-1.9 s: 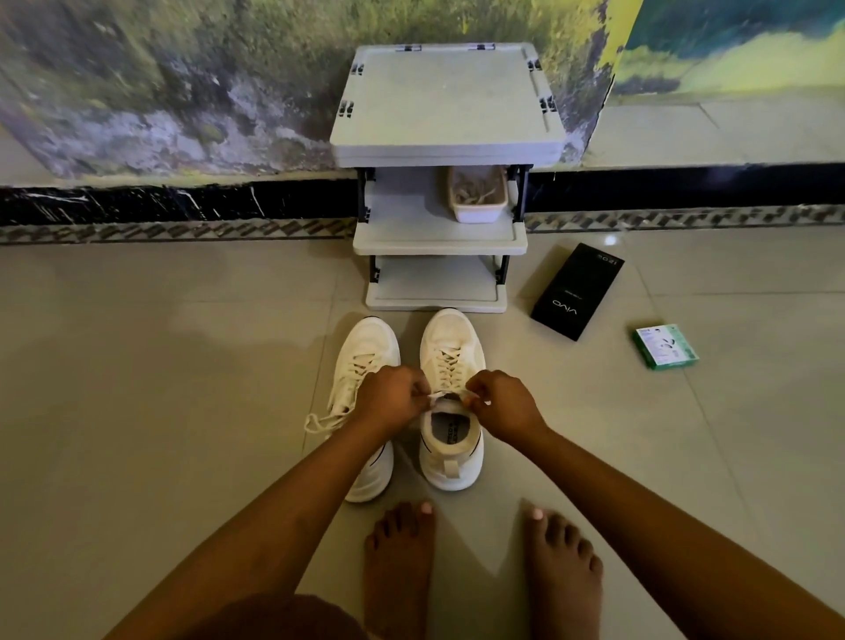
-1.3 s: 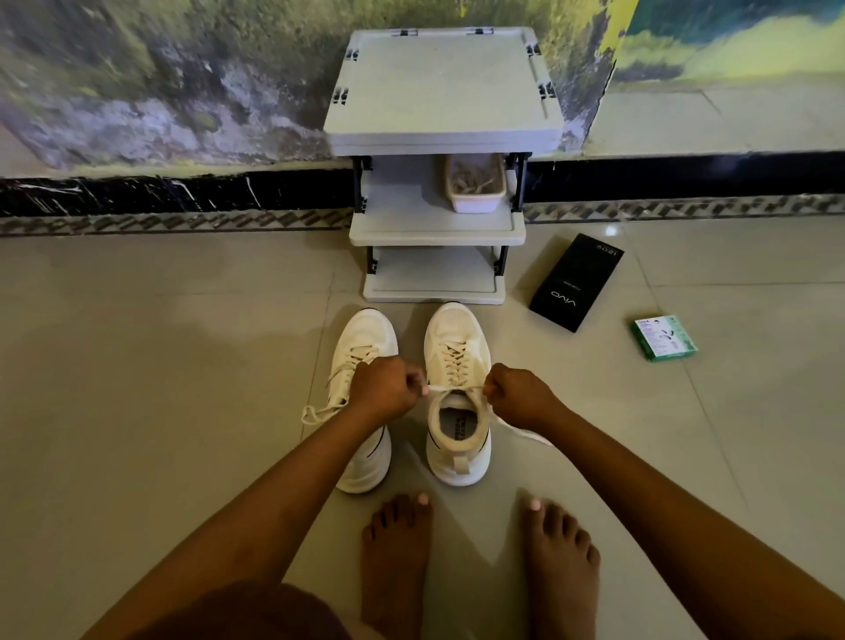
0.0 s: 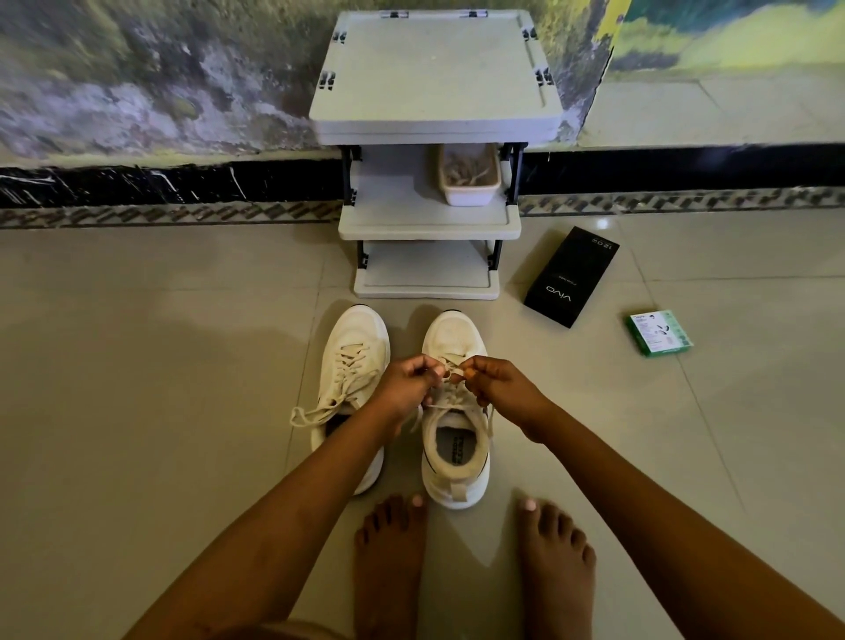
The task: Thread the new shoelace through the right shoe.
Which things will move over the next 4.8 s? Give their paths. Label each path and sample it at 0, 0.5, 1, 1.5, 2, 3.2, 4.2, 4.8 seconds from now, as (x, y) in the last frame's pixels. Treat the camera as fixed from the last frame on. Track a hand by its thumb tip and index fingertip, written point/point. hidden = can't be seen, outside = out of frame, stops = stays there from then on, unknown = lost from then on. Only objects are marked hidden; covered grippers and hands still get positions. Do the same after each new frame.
left hand: (440, 369)/(448, 371) (449, 379)/(465, 370) (453, 378)/(460, 374) (453, 375)/(455, 383) (458, 399)/(462, 397) (401, 407)/(407, 405) (383, 407)/(387, 399) (399, 401)/(401, 403)
right hand: (466, 370)/(452, 380) (459, 377)/(463, 360) (462, 378)/(467, 382) (459, 386)/(469, 387) (460, 384)/(468, 383) (496, 409)/(501, 414) (517, 398)/(520, 392) (515, 390)/(518, 384)

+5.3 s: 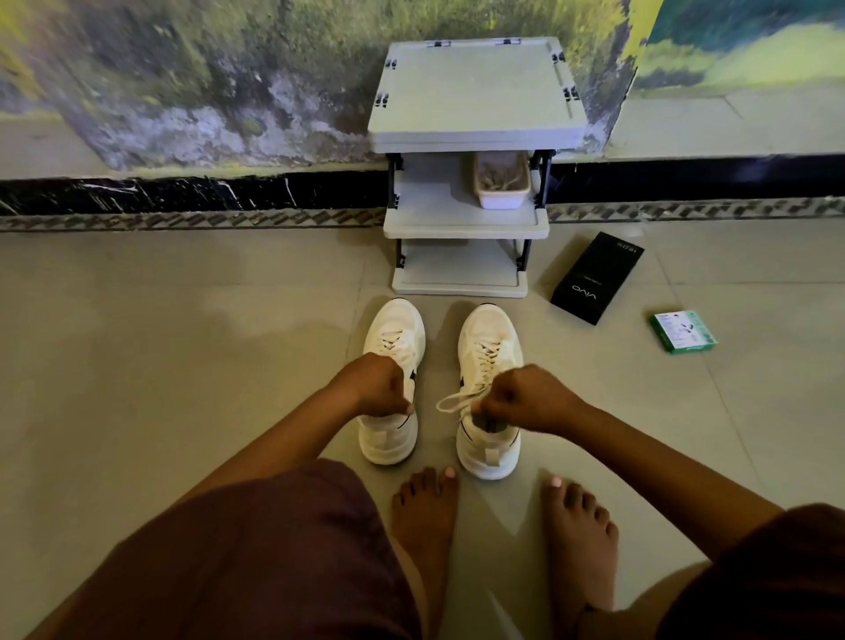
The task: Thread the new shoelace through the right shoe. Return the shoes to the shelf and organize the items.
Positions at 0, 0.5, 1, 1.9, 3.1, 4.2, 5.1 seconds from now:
white sneaker: (392, 380) (400, 378) (426, 342) (431, 52) (423, 72) stops
white sneaker: (490, 389) (484, 382) (507, 347) (517, 40) (502, 71) (502, 71) hidden
black phone box: (597, 277) (597, 277) (597, 277) (597, 277) (597, 277) outside hidden
small green and white box: (683, 331) (683, 331) (683, 331) (683, 331) (683, 331) outside hidden
left hand: (413, 407)/(394, 405) (412, 418)/(415, 389) (446, 373)/(448, 343) (455, 29)/outside (604, 286)/(598, 253) outside unknown
right hand: (475, 404)/(501, 412) (474, 424)/(471, 404) (493, 386)/(485, 365) (508, 18)/(500, 4) (683, 303)/(686, 277) outside unknown

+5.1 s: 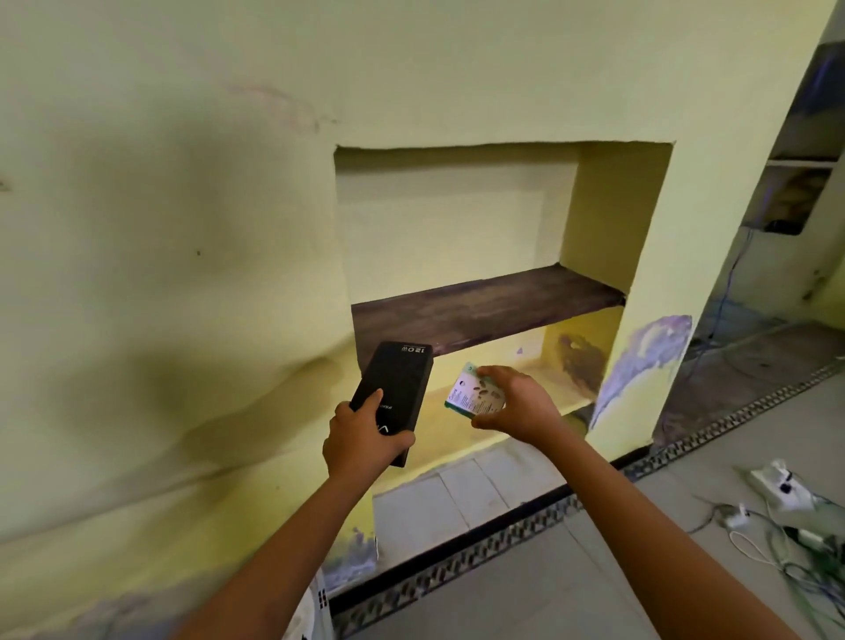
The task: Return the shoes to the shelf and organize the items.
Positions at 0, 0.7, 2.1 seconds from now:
black phone box: (392, 396) (403, 325) (367, 316)
small green and white box: (475, 393) (460, 321) (382, 306)
left hand: (410, 430)/(378, 387) (422, 340)/(387, 322) (387, 338)/(360, 314)
right hand: (470, 419)/(477, 365) (461, 338)/(456, 304) (387, 315)/(376, 295)

